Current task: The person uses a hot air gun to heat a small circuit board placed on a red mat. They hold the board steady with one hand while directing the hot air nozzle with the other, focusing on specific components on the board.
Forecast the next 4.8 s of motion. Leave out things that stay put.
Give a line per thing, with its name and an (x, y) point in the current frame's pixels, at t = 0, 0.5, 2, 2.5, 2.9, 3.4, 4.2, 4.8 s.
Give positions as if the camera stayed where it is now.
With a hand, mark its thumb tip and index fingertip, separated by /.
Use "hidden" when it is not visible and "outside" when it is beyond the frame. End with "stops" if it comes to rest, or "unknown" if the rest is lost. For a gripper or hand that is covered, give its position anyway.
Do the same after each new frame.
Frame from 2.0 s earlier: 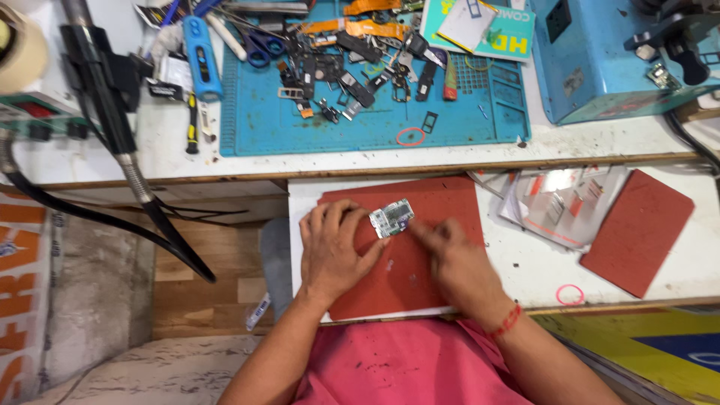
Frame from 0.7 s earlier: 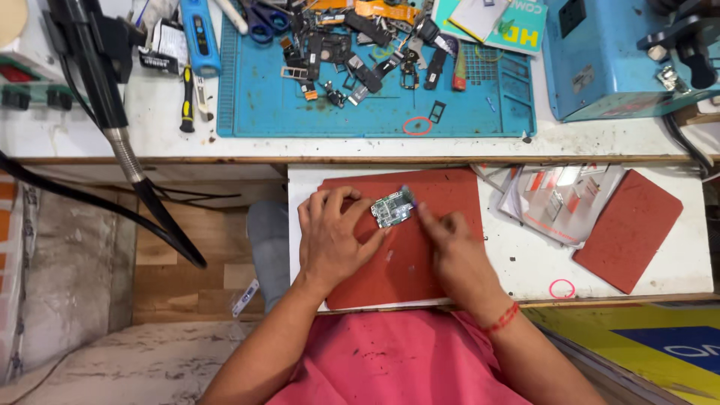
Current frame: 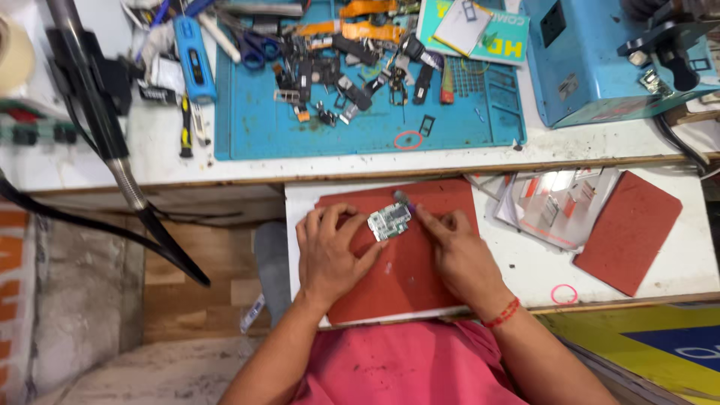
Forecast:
small purple cleaning brush: (411, 207) (405, 210) (411, 216) (401, 229) (395, 235) (389, 229) (410, 209) (393, 235)
right hand: (441, 239)/(418, 204) (436, 240)/(412, 207) (439, 252)/(417, 214) (439, 266)/(409, 226) (429, 266)/(402, 232) (432, 261)/(391, 228) (444, 241)/(414, 205) (434, 269)/(399, 237)

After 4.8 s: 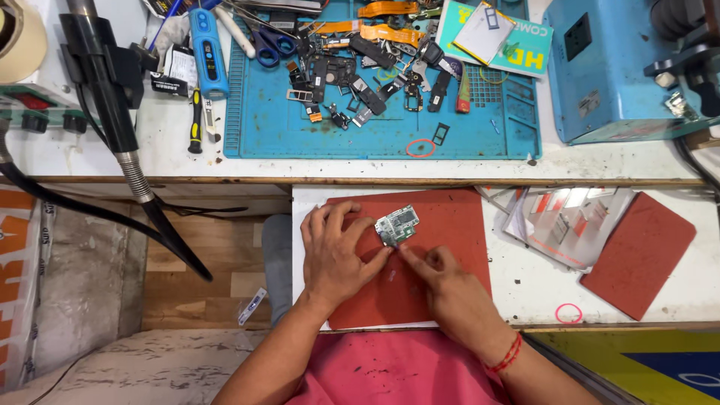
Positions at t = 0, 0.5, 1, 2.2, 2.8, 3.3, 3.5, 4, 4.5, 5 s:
small purple cleaning brush: (396, 245) (392, 238) (400, 238) (396, 242) (402, 230) (410, 229) (404, 240) (392, 240) (401, 231) (392, 222)
left hand: (386, 252)/(371, 223) (384, 249)/(368, 222) (387, 247)/(375, 219) (388, 249)/(374, 218) (388, 248)/(367, 206) (388, 245)/(375, 218) stops
right hand: (435, 282)/(402, 247) (420, 271)/(398, 233) (437, 277)/(403, 237) (434, 278)/(399, 242) (437, 267)/(404, 227) (436, 272)/(414, 227) (444, 283)/(411, 239) (433, 278)/(397, 242) (439, 268)/(404, 226) (426, 260)/(399, 225)

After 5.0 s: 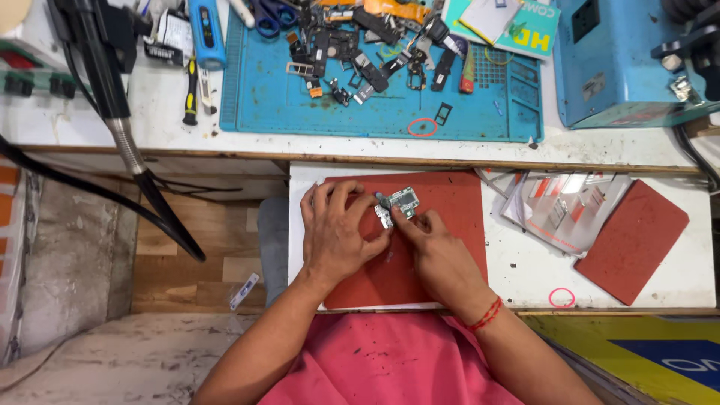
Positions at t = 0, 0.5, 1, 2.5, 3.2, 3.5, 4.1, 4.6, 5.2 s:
small purple cleaning brush: (390, 207) (403, 218) (414, 225) (392, 206) (421, 204) (398, 217) (417, 197) (421, 206) (394, 229)
right hand: (424, 245)/(397, 210) (436, 252)/(408, 218) (443, 260)/(419, 224) (427, 242)/(401, 207) (446, 251)/(425, 208) (427, 254)/(402, 215) (442, 232)/(424, 199) (445, 242)/(428, 204) (425, 264)/(400, 233)

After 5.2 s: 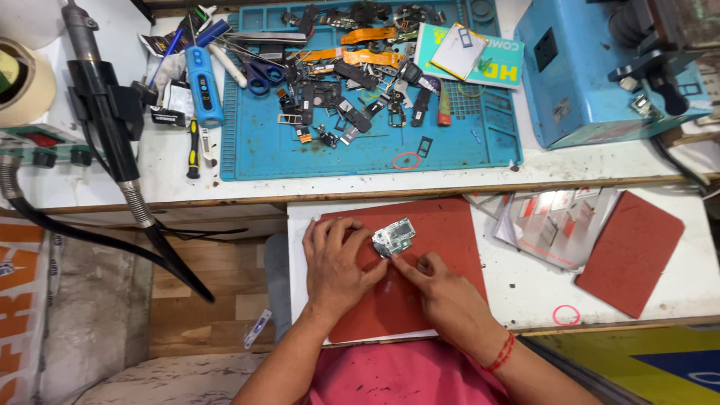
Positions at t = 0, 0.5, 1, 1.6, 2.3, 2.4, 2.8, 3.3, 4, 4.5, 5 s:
small purple cleaning brush: (389, 254) (400, 246) (386, 252) (406, 226) (406, 225) (389, 251) (397, 237) (389, 235) (391, 254) (412, 237) (427, 247)
right hand: (422, 287)/(396, 258) (432, 282)/(405, 247) (424, 277)/(391, 249) (435, 254)/(414, 227) (440, 250)/(415, 222) (429, 272)/(394, 246) (431, 259)/(400, 234) (422, 266)/(396, 233) (428, 289)/(398, 254) (442, 269)/(416, 233) (453, 282)/(433, 244)

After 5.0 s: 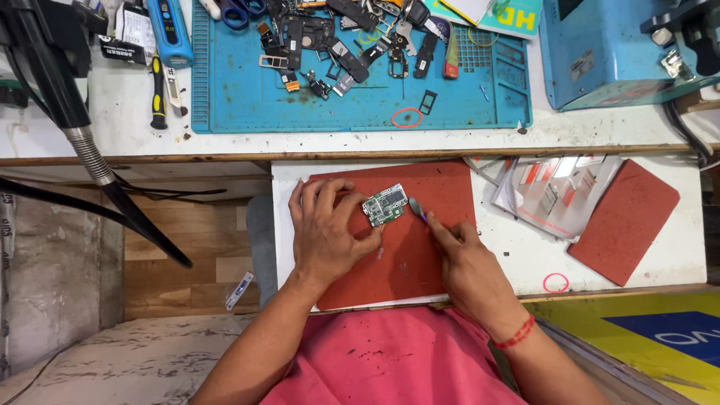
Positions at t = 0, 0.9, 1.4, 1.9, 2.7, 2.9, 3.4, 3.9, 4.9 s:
small purple cleaning brush: (423, 214) (421, 216) (400, 196) (391, 206) (370, 222) (383, 201) (379, 215) (384, 220) (398, 204)
small green circuit board: (385, 205) (395, 225) (375, 205) (380, 203) (371, 204) (369, 203) (376, 201) stops
left hand: (378, 230)/(362, 199) (388, 251)/(371, 220) (369, 233)/(351, 202) (374, 231)/(358, 198) (362, 230)/(349, 200) (362, 228)/(346, 200) (370, 232)/(346, 200) (375, 234)/(353, 199) (365, 153)/(347, 158)
right hand: (449, 251)/(429, 211) (450, 243)/(426, 218) (431, 222)/(405, 196) (425, 236)/(395, 203) (411, 243)/(378, 211) (415, 240)/(383, 206) (420, 238)/(386, 208) (427, 242)/(391, 210) (428, 235)/(399, 203)

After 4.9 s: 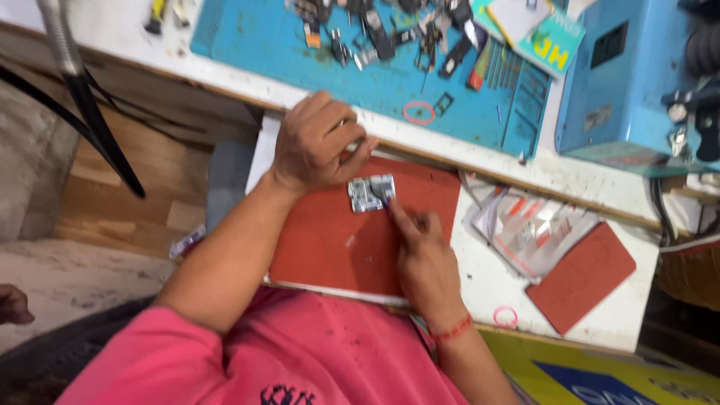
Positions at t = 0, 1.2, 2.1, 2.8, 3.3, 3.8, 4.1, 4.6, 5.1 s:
small purple cleaning brush: (386, 201) (393, 221) (376, 208) (396, 198) (382, 207) (368, 213) (381, 193) (390, 195) (379, 202)
left hand: (373, 139)/(353, 139) (359, 229)/(367, 184) (365, 217)/(365, 178) (365, 225)/(360, 190) (364, 226)/(358, 190) (359, 222)/(355, 188) (387, 234)/(378, 198) (365, 243)/(365, 213) (385, 320)/(388, 288)
right hand: (406, 241)/(388, 201) (417, 260)/(399, 223) (408, 243)/(387, 205) (411, 245)/(395, 209) (405, 248)/(384, 208) (401, 251)/(379, 210) (402, 242)/(386, 205) (405, 240)/(396, 204) (395, 236)/(386, 206)

